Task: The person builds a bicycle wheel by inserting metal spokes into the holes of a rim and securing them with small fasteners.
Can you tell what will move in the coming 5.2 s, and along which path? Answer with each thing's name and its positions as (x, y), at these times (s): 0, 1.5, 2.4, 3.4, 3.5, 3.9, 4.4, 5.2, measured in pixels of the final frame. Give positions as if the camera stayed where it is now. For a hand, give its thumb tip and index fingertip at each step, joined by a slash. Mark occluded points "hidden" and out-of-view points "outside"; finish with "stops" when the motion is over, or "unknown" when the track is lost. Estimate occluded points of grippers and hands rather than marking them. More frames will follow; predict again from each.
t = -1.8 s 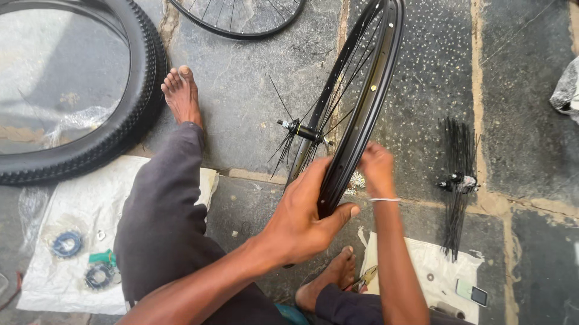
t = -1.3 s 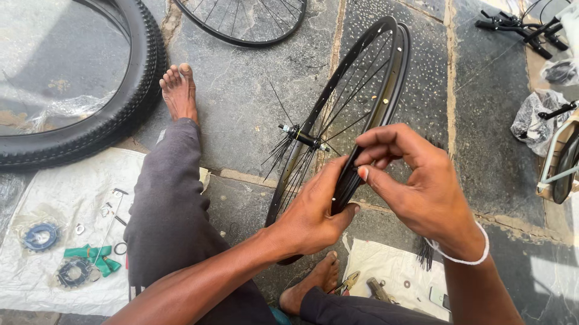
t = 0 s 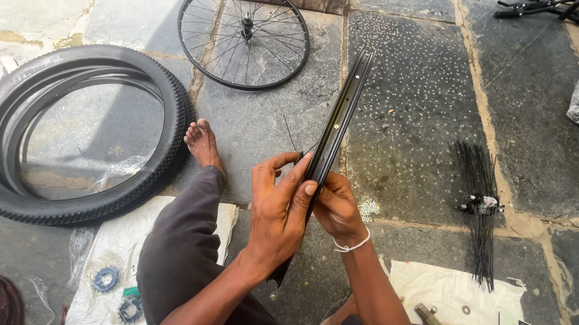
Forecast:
black bicycle wheel being laced: (327, 149) (331, 141) (343, 148) (342, 138) (340, 139) (326, 148) (328, 147) (334, 155)
small silver spoke nipple: hidden hidden hidden (399, 164) (370, 180) (344, 185) hidden hidden
left hand: (313, 185)/(311, 154) (327, 202)/(316, 173) (350, 209)/(334, 181) (364, 203)/(341, 196) (365, 201)/(344, 191) (367, 198)/(347, 187) (362, 197)/(348, 183) (296, 178)/(294, 153)
right hand: (323, 188)/(309, 171) (324, 192)/(321, 197) (366, 204)/(371, 202) (399, 166)/(391, 161) (375, 180)/(368, 170) (351, 189)/(347, 161) (348, 186)/(345, 147) (300, 181)/(283, 166)

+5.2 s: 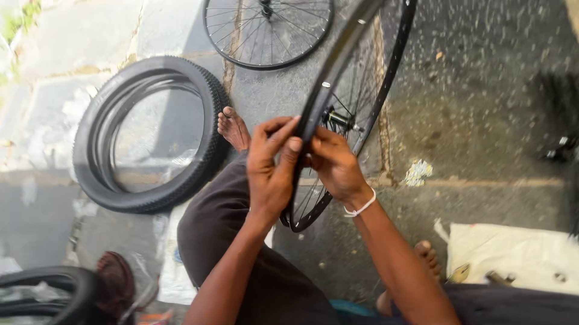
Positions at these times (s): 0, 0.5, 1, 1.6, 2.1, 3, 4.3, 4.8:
black bicycle wheel being laced: (342, 113) (351, 115) (354, 114) (354, 116) (351, 115) (353, 115) (345, 109) (356, 78)
left hand: (299, 142)/(296, 118) (274, 143)/(279, 125) (271, 147)/(277, 128) (273, 150)/(279, 131) (271, 151)/(276, 132) (272, 151)/(276, 132) (337, 175)/(321, 154) (364, 164)/(355, 143)
right hand: (313, 147)/(295, 135) (282, 154)/(273, 141) (283, 157)/(277, 145) (286, 157)/(276, 150) (283, 164)/(275, 150) (285, 162)/(281, 150) (426, 172)/(429, 168) (408, 160)/(408, 154)

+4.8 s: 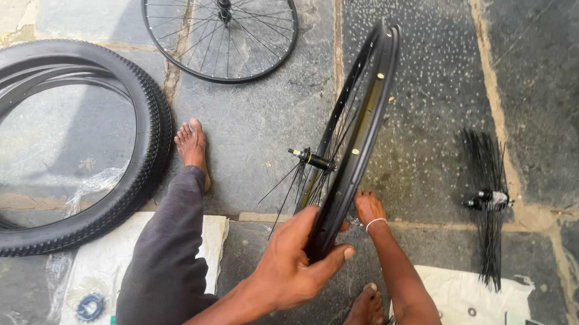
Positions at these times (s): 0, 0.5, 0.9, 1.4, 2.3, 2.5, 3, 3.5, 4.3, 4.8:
black bicycle wheel being laced: (346, 149) (331, 174) (324, 190) (327, 181) (323, 190) (327, 191) (322, 190) (316, 189) (321, 189) (343, 187)
small silver spoke nipple: hidden (371, 224) (358, 235) hidden hidden hidden hidden hidden hidden hidden
left hand: (350, 253)/(340, 223) (373, 247)/(353, 231) (376, 250)/(370, 221) (346, 221)/(336, 207) (231, 256)/(231, 225) (230, 259)/(231, 229) (223, 264)/(225, 236) (221, 264)/(223, 238) (228, 266)/(227, 240) (352, 123)/(332, 134)
right hand: (359, 197)/(359, 191) (386, 226)/(398, 195) (369, 239)/(365, 203) (385, 188)/(378, 175) (248, 250)/(238, 236) (250, 260)/(244, 238) (242, 259)/(233, 252) (235, 252)/(224, 249) (242, 263)/(231, 249) (339, 233)/(339, 214)

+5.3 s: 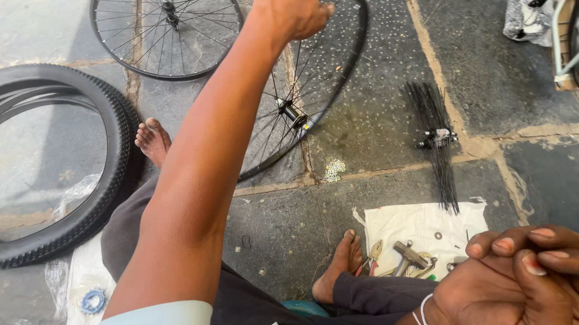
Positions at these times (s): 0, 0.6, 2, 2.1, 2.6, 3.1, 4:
black bicycle wheel being laced: (274, 124) (276, 129) (247, 103) (250, 103) (248, 112) (238, 109) (235, 107)
right hand: (545, 248)/(551, 252) (437, 210)/(445, 207) (296, 178)/(291, 158) (277, 159)/(274, 146) (278, 140)/(281, 151) (274, 158)/(275, 157) (282, 106)/(276, 103)

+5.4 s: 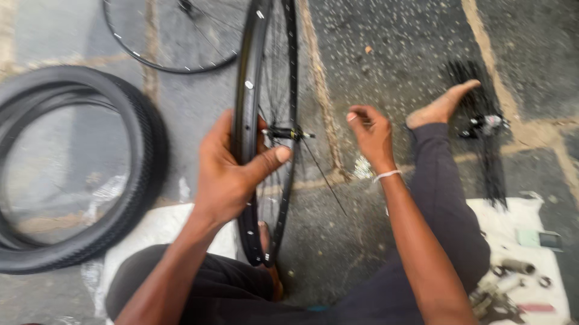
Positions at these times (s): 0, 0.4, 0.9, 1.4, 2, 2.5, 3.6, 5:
black bicycle wheel being laced: (267, 128) (274, 121) (268, 130) (271, 134) (274, 141) (262, 146) (266, 138) (262, 149)
small silver spoke nipple: hidden hidden hidden hidden (341, 113) (274, 122) hidden hidden
left hand: (288, 151)/(265, 131) (289, 143)/(264, 133) (292, 170)/(275, 139) (303, 155)/(284, 129) (313, 157)/(289, 123) (313, 158)/(283, 128) (303, 145)/(286, 115) (181, 157)/(189, 134)
right hand: (350, 123)/(351, 116) (379, 170)/(381, 166) (375, 168)/(381, 166) (291, 160)/(287, 145) (345, 116)/(336, 109) (276, 123)/(266, 100) (277, 120)/(287, 111) (225, 174)/(220, 162)

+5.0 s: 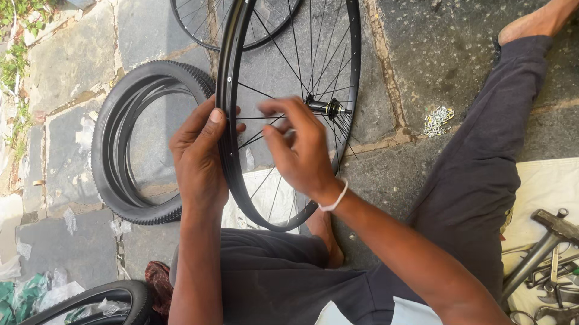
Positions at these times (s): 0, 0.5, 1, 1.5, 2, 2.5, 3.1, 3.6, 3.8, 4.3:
black bicycle wheel being laced: (294, 101) (288, 112) (290, 103) (292, 157) (295, 155) (294, 154) (288, 116) (282, 112) (284, 109) (298, 111)
left hand: (219, 113)/(226, 94) (212, 114)/(219, 96) (218, 117)/(224, 100) (278, 137)/(261, 109) (292, 123)/(278, 90) (293, 126)/(278, 89) (295, 132)/(278, 102) (272, 145)/(241, 91) (280, 122)/(272, 75) (325, 134)/(314, 91)
right hand: (263, 130)/(257, 119) (271, 154)/(277, 143) (277, 138)/(278, 126) (243, 103)/(246, 85) (245, 96)/(240, 86) (253, 97)/(249, 84) (296, 52)/(302, 51) (315, 75)/(315, 77) (311, 74)/(311, 74) (345, 28)/(339, 24)

